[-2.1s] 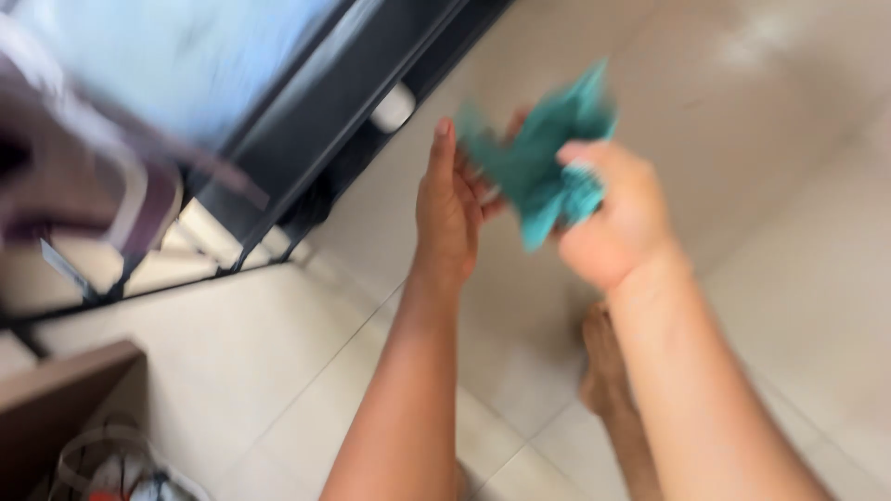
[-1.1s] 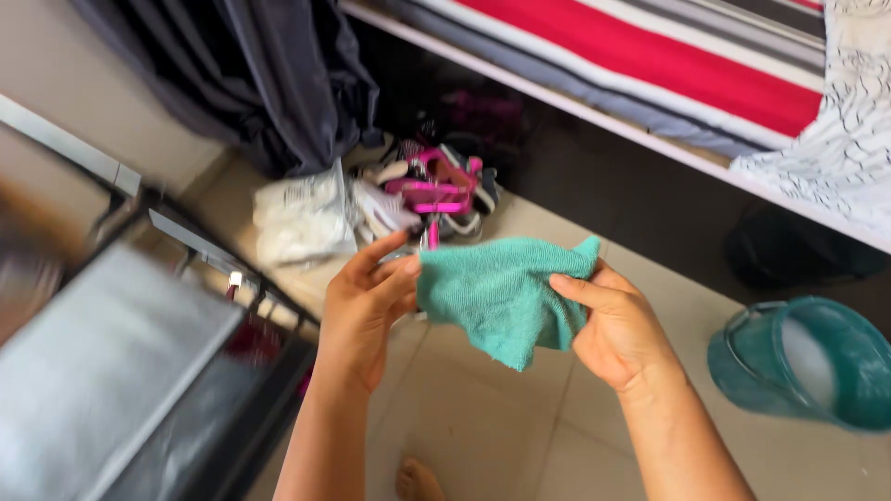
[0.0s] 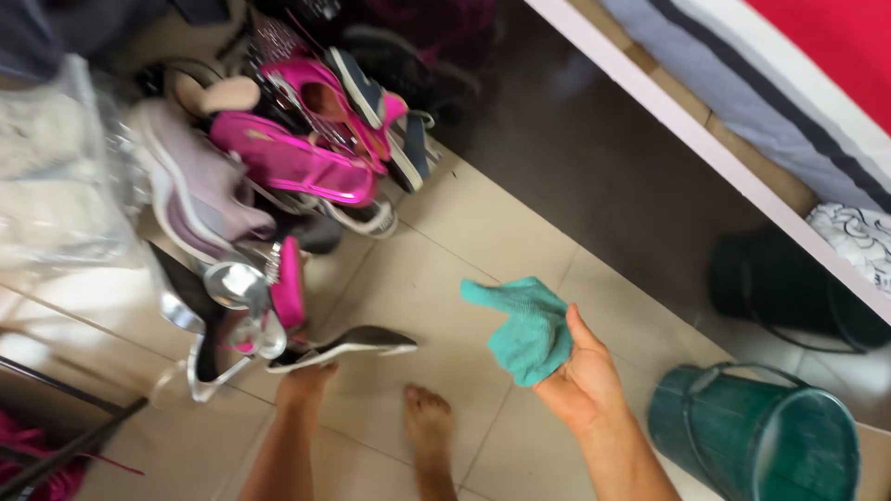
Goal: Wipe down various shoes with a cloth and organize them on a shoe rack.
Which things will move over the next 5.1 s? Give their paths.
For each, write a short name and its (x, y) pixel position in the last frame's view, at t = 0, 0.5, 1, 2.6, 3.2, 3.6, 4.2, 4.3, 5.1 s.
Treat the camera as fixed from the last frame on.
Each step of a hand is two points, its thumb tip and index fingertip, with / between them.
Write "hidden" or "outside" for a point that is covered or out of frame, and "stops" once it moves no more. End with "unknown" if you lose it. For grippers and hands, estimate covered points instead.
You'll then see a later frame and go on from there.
teal cleaning cloth: (526, 327) (552, 422) hidden hidden hidden hidden hidden hidden hidden
left hand: (337, 366)/(313, 365) (329, 385)/(314, 393) unknown
right hand: (573, 306)/(534, 299) (614, 375)/(562, 367) unknown

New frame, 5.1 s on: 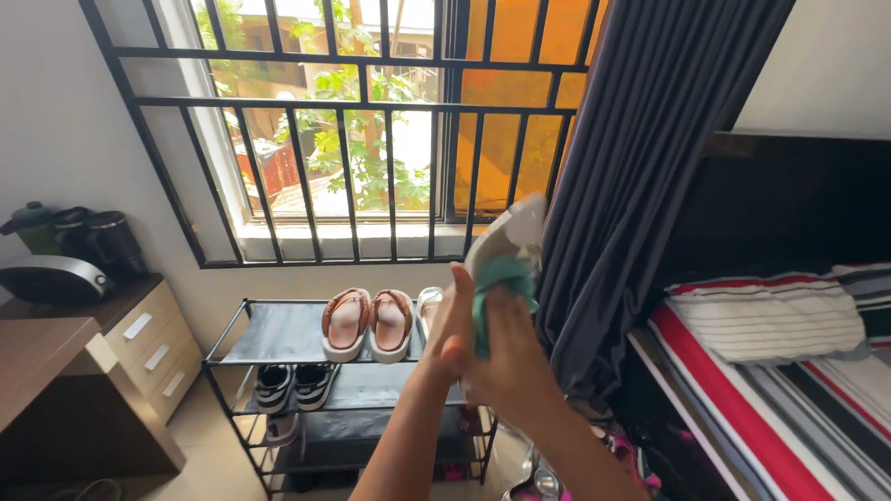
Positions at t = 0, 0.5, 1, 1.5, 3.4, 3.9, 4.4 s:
teal cleaning cloth: (498, 292) (506, 330) (529, 364) (560, 362) hidden hidden (374, 427)
white pointed-toe slingback shoe: (501, 285) (504, 314) (490, 341) (493, 326) (385, 429) (363, 401) (349, 383)
left hand: (460, 267)/(505, 288) (463, 295)/(501, 299) (468, 303)/(483, 307) (485, 320)/(518, 318) (403, 432)/(419, 425) unknown
right hand: (453, 346)/(488, 288) (494, 355)/(503, 326) (541, 391)/(544, 360) (539, 426)/(538, 359) (401, 468)/(409, 458) unknown

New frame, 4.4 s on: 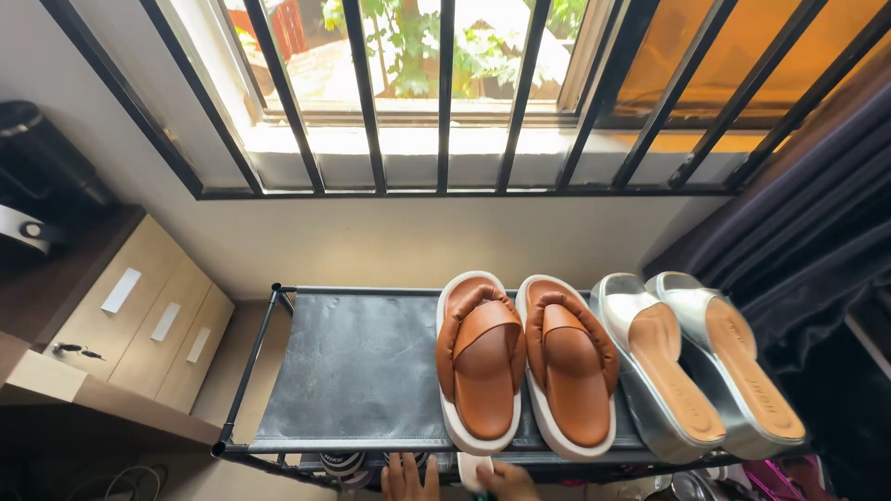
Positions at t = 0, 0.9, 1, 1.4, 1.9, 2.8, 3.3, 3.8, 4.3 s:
teal cleaning cloth: (487, 493) (470, 485) (470, 480) (474, 476) outside outside outside outside outside
white pointed-toe slingback shoe: (471, 472) (458, 447) (459, 442) (462, 449) (488, 464) stops
left hand: (437, 469)/(432, 455) (450, 472)/(435, 440) (451, 467)/(437, 440) (447, 457)/(440, 436) (454, 461)/(447, 434) outside outside unknown
right hand: (477, 473)/(471, 474) (456, 439)/(455, 437) (460, 438)/(454, 443) (456, 437)/(458, 435) (482, 491)/(491, 484) outside outside unknown

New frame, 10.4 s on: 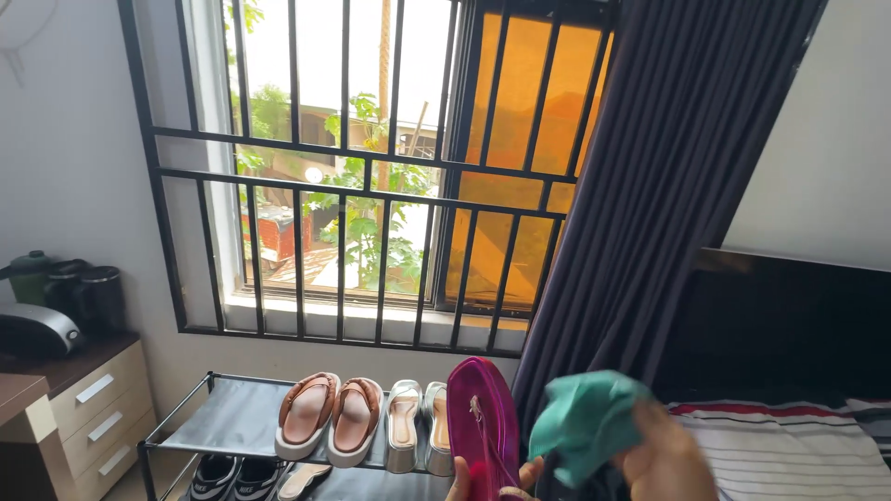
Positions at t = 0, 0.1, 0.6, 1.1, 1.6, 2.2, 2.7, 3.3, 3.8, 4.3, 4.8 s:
teal cleaning cloth: hidden (590, 404) (469, 409) (475, 399) (510, 428) (631, 451) (492, 441) (486, 473) (508, 359) (457, 469) (510, 454)
metallic pink strappy sandal: (484, 438) (489, 441) (473, 448) (477, 449) (465, 415) (461, 417) (500, 427) (465, 402) (532, 492) (456, 417) (462, 398)
left hand: (438, 427)/(486, 420) (457, 429)/(501, 427) (453, 419)/(476, 419) (456, 412)/(468, 397) (437, 400)/(464, 405) (463, 380)/(453, 373) (459, 378)/(513, 382) (448, 373)/(447, 375) (454, 407)/(494, 383) (432, 375)/(453, 382) (458, 400)/(478, 388)

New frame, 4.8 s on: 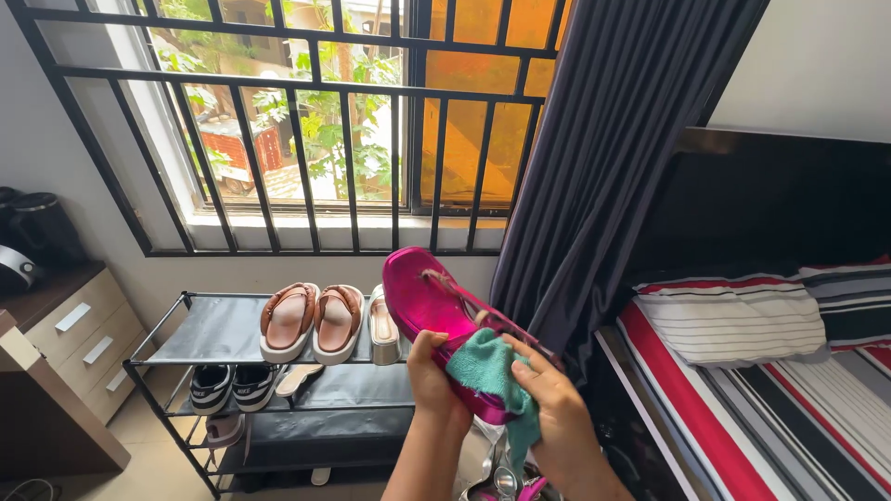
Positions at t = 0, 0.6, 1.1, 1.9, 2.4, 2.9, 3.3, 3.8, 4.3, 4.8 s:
teal cleaning cloth: (496, 379) (464, 390) (581, 298) (554, 303) (486, 301) (487, 346) (544, 397) (513, 441) (569, 439) (625, 438)
metallic pink strappy sandal: (445, 331) (455, 339) (470, 337) (501, 354) (498, 351) (463, 359) (434, 340) (462, 336) (463, 349) (441, 354)
left hand: (442, 333)/(462, 320) (435, 333)/(467, 325) (452, 334)/(482, 323) (488, 329)/(472, 323) (450, 322)/(474, 331) (447, 328)/(440, 338) (425, 317)/(413, 329) (451, 315)/(444, 317) (434, 321)/(457, 326) (420, 327)/(421, 330)
right hand: (518, 365)/(497, 341) (477, 402)/(475, 353) (627, 263)/(602, 248) (549, 320)/(543, 303) (483, 344)/(489, 309) (500, 362)/(483, 361) (564, 406)/(529, 389) (520, 399)/(495, 368) (515, 440)/(493, 415) (592, 393)/(577, 386)

